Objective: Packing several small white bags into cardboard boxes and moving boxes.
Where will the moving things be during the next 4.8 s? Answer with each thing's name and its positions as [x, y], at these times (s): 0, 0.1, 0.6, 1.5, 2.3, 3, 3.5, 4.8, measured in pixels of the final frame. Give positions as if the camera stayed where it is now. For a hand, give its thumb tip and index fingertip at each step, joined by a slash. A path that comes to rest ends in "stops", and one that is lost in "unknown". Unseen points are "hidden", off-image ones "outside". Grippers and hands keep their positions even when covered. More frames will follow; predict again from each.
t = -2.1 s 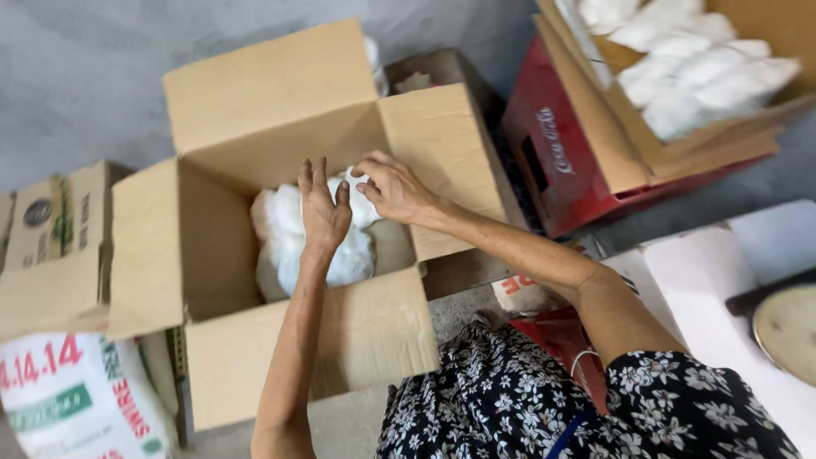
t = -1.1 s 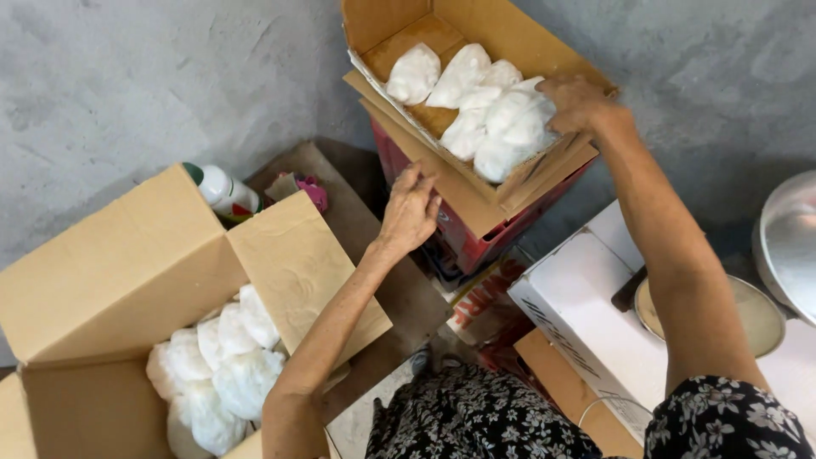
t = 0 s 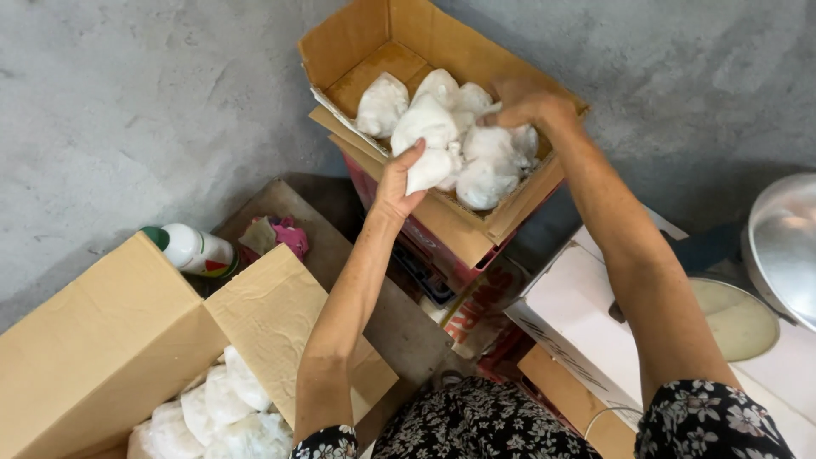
small white bag: [425, 143] [410, 143] [411, 160] [398, 170] [161, 318] [143, 453] [225, 406] [240, 396]
small white bag: [500, 144] [500, 144] [509, 117] [428, 174] [197, 319] [229, 391] hidden hidden
left hand: [422, 142]/[431, 134] [411, 149]/[420, 140] [408, 161]/[417, 151] [403, 167]/[415, 152] [166, 320]/[167, 299] outside/[125, 447] [210, 402]/[219, 385] [384, 254]/[369, 226]
right hand: [471, 123]/[482, 92] [465, 145]/[486, 102] [519, 111]/[508, 96] [421, 179]/[437, 144] [198, 316]/[203, 284] [252, 412]/[236, 374] [224, 398]/[214, 384] [491, 150]/[504, 125]

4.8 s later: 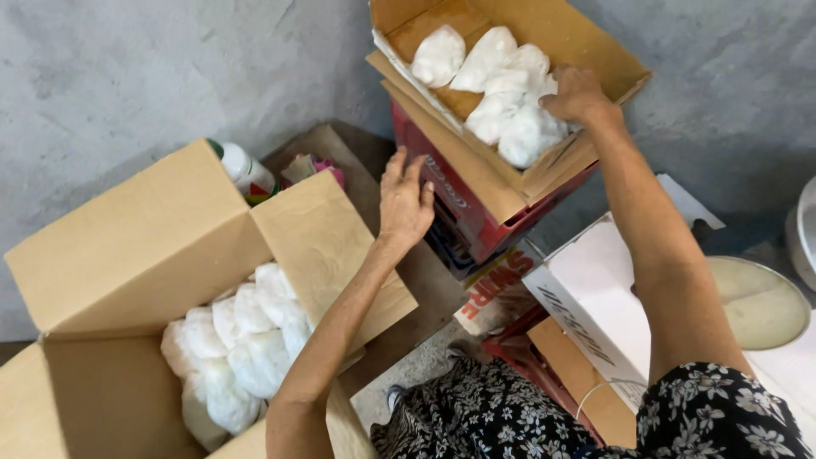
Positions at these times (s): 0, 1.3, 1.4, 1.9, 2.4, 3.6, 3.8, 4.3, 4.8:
small white bag: [542, 108] [499, 85] [482, 88] [458, 98] [412, 126] [200, 331] [212, 372] [224, 372] [221, 362]
small white bag: [495, 115] [495, 115] [495, 115] [509, 111] [517, 106] [268, 318] [259, 338] [287, 315] [275, 298]
left hand: [427, 183]/[416, 153] [491, 81]/[490, 75] [469, 80]/[469, 74] [460, 109]/[450, 88] [414, 133]/[402, 111] [216, 309]/[212, 304] [206, 347]/[217, 332] [214, 357]/[208, 349] [220, 347]/[210, 330]
right hand: [539, 102]/[554, 79] [510, 42]/[506, 42] [512, 59]/[517, 70] [515, 103]/[528, 104] [533, 54]/[542, 48] [238, 332]/[220, 291] [221, 329]/[225, 320] [274, 304]/[274, 290] [235, 327]/[246, 308]

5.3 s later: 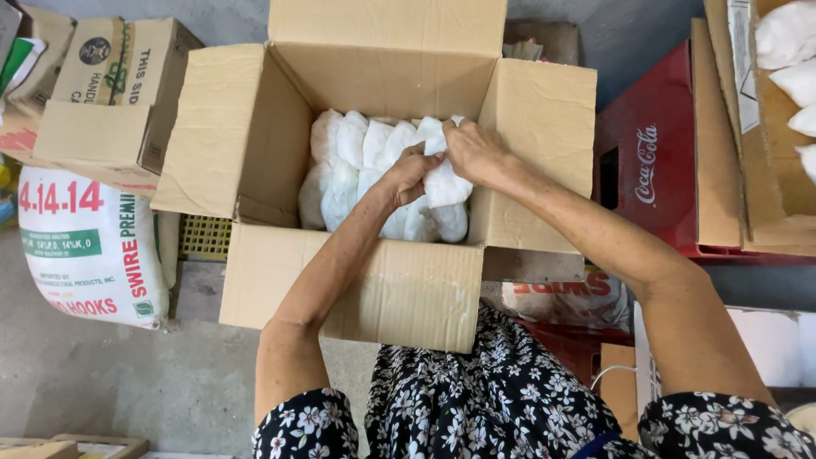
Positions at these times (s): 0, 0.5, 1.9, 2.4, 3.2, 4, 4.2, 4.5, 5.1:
small white bag: [444, 166] [446, 143] hidden hidden hidden hidden hidden hidden hidden
small white bag: outside outside outside outside [779, 53] [756, 65] [728, 45] [629, 35] [356, 76]
small white bag: outside outside outside outside outside outside [805, 52] [692, 43] [446, 88]
left hand: [444, 150]/[449, 142] [421, 134]/[414, 109] [805, 142]/outside outside [815, 41]/[798, 23] [797, 36]/[785, 31] [786, 28]/[774, 14] [680, 34]/[650, 4] [333, 55]/[344, 46]
right hand: [452, 154]/[450, 132] [470, 138]/[470, 117] outside outside outside outside outside [706, 16]/outside [446, 63]/[449, 41]

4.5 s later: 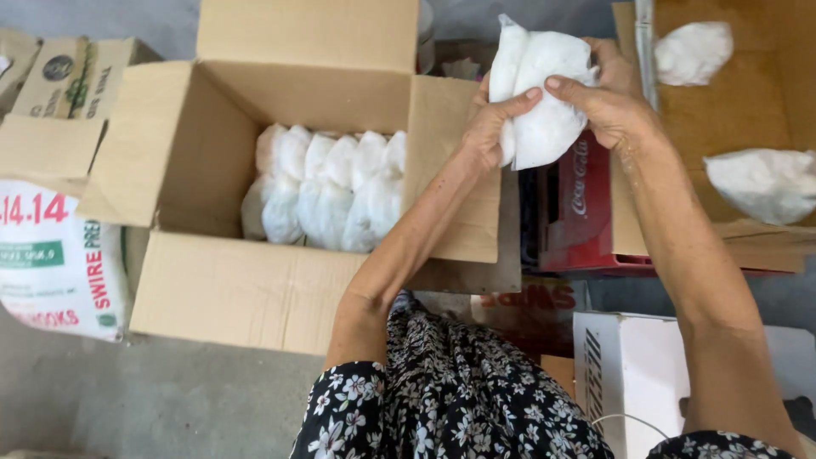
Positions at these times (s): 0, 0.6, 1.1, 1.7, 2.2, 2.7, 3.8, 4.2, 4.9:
small white bag: [510, 89] [272, 117] [264, 141] [320, 143] [348, 152] hidden hidden hidden hidden
small white bag: [552, 99] [359, 129] [369, 157] hidden hidden hidden hidden hidden hidden
small white bag: [762, 185] [762, 185] [762, 185] [762, 185] [762, 185] [762, 185] [734, 194] [714, 188] [707, 181]
left hand: [534, 93]/[518, 65] [248, 100]/[262, 91] [234, 126]/[251, 116] [306, 126]/[319, 124] [335, 131]/[335, 123] [342, 114]/[328, 72] [727, 176]/[727, 159] [702, 171]/[692, 160] [699, 161]/[694, 147]
right hand: [548, 80]/[573, 41] [353, 108]/[360, 89] [340, 124]/[356, 104] [323, 126]/[326, 116] [356, 118]/[351, 96] [442, 98]/[439, 68] [744, 217]/[759, 200] [755, 213]/[781, 198] [748, 181]/[747, 186]

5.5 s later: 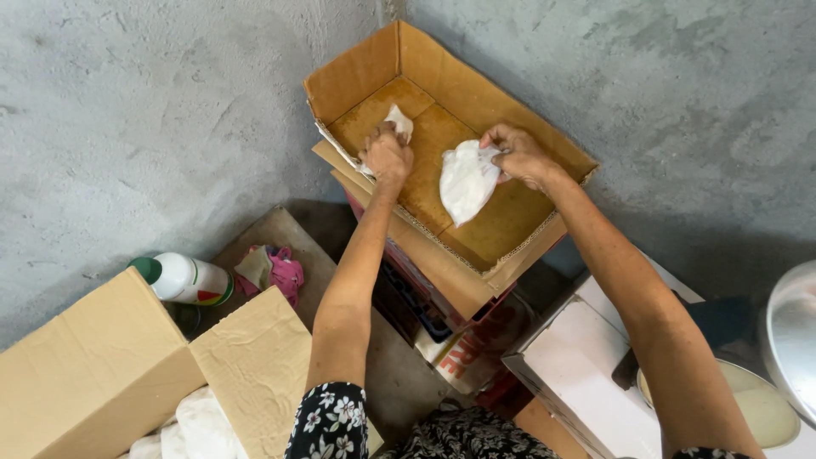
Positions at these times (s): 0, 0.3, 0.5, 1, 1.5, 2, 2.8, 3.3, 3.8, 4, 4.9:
small white bag: [468, 180] [476, 197] [474, 198] [498, 210] [416, 304] outside outside outside outside outside outside
small white bag: [390, 133] [462, 145] [467, 150] [470, 183] [376, 238] [153, 343] outside outside outside outside outside
left hand: [401, 142]/[393, 129] [477, 160]/[478, 146] [465, 174]/[465, 152] [426, 188]/[424, 182] [363, 253]/[389, 226] [145, 359]/[165, 308] outside outside outside outside outside/[27, 458]
right hand: [491, 159]/[481, 146] [475, 148]/[479, 161] [478, 162]/[485, 166] [474, 158]/[475, 160] [370, 215]/[370, 214] [99, 335]/[95, 330] outside outside outside [97, 453]/[108, 442] [111, 407]/[110, 386]

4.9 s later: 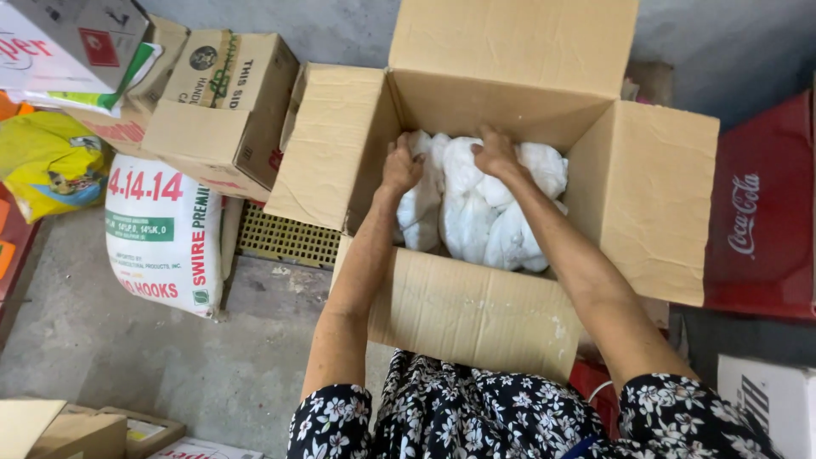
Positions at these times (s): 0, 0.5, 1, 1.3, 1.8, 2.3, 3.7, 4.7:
large cardboard box with flaps: [485, 179] [485, 179] [485, 179] [485, 179] [485, 179] [505, 227] [501, 189] [494, 183]
small white bag: [418, 210] [439, 219] [439, 219] [439, 219] [439, 219] [439, 219] hidden hidden
small white bag: [418, 163] [428, 161] [445, 178] [445, 178] [445, 178] [445, 178] hidden hidden
left hand: [422, 157]/[408, 133] [419, 161]/[416, 142] [464, 168]/[459, 145] [455, 166]/[453, 134] [325, 248]/[304, 236] [387, 256]/[402, 252] [423, 255]/[413, 225] [557, 291]/[552, 250]
right hand: [472, 148]/[478, 133] [459, 179]/[458, 161] [523, 209]/[521, 172] [522, 213]/[519, 194] [538, 224]/[541, 192] [604, 262]/[605, 244] [528, 309]/[543, 260] [592, 148]/[650, 108]

